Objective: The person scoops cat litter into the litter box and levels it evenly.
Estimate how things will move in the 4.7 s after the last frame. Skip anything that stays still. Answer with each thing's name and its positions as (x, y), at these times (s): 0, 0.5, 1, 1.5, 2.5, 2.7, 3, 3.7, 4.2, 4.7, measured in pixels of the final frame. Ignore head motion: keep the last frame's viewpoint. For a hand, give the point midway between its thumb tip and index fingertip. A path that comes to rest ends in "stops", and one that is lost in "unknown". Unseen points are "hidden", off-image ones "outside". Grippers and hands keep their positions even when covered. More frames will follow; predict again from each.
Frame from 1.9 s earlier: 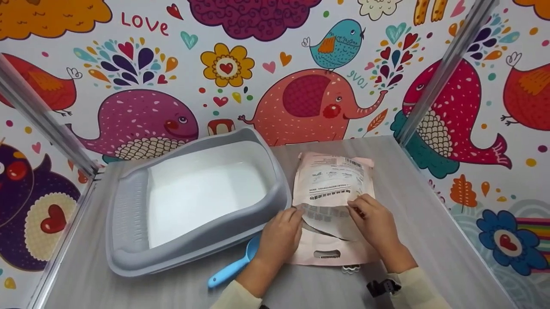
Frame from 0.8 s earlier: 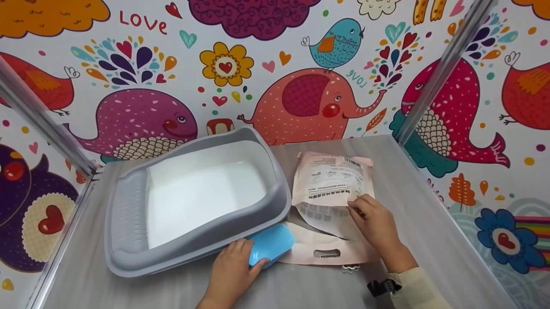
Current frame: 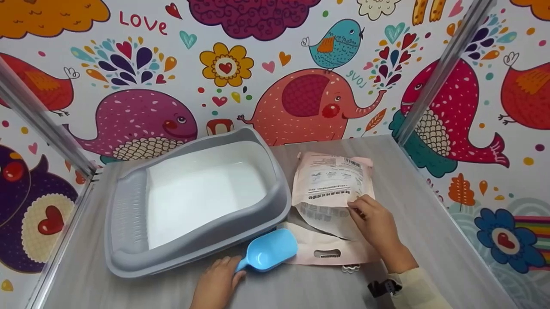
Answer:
blue plastic scoop: (263, 253) (263, 253) (268, 252) (280, 245) (303, 232) (305, 233) (306, 233) (309, 227) (311, 222) (316, 219)
left hand: (244, 272) (244, 270) (249, 267) (261, 258) (285, 247) (287, 248) (290, 246) (293, 242) (295, 241) (300, 234)
right hand: (349, 211) (348, 211) (348, 212) (346, 212) (346, 212) (346, 211) (345, 209) (345, 203) (344, 198) (343, 198)

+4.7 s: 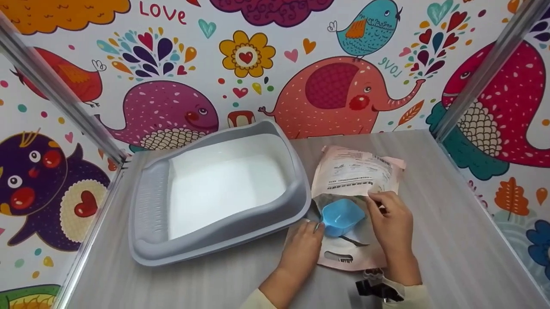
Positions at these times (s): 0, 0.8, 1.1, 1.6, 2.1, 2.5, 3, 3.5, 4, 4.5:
blue plastic scoop: (337, 220) (342, 211) (344, 209) (348, 205) (352, 204) (354, 204) (352, 203) (350, 204) stops
left hand: (318, 235) (327, 222) (331, 220) (339, 214) (344, 213) (348, 214) (347, 214) (341, 216) (340, 220) (335, 224)

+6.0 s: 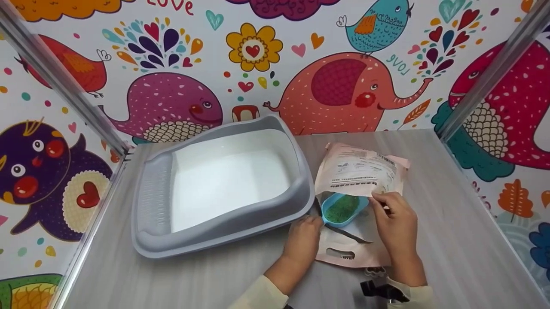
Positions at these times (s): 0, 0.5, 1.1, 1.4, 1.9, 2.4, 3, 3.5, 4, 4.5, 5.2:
blue plastic scoop: (338, 212) (335, 214) (334, 217) (330, 215) (320, 204) (303, 182) (269, 162) (255, 155) (248, 150) (242, 150) (239, 157)
left hand: (318, 233) (312, 232) (306, 233) (303, 231) (288, 224) (276, 204) (247, 187) (235, 179) (229, 173) (223, 171) (222, 172)

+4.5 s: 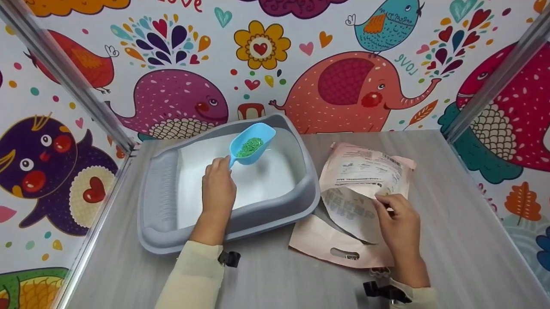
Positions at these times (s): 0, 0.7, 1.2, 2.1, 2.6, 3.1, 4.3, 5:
blue plastic scoop: (248, 149) (245, 155) (244, 160) (244, 162) (244, 162) (245, 160) (243, 156) (242, 155)

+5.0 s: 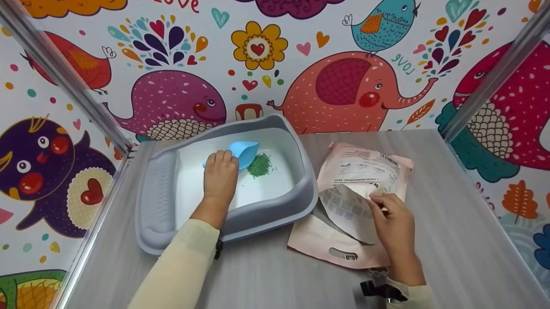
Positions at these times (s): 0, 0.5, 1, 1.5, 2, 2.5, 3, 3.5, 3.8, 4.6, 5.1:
blue plastic scoop: (240, 155) (240, 155) (243, 154) (256, 152) (277, 161) (290, 165) (306, 175) (321, 197) (323, 210) (326, 222) (327, 225)
left hand: (229, 167) (227, 167) (226, 167) (234, 170) (252, 179) (263, 185) (276, 198) (290, 217) (294, 227) (300, 237) (304, 239)

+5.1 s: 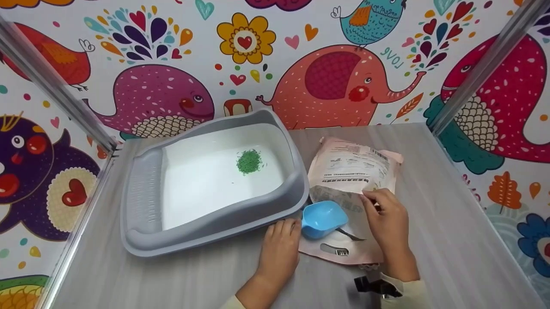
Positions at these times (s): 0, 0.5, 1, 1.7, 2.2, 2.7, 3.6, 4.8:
blue plastic scoop: (318, 221) (323, 218) (327, 211) (332, 200) (336, 196) (338, 192) (339, 192) (343, 189)
left hand: (295, 236) (302, 228) (312, 222) (323, 209) (329, 204) (332, 202) stops

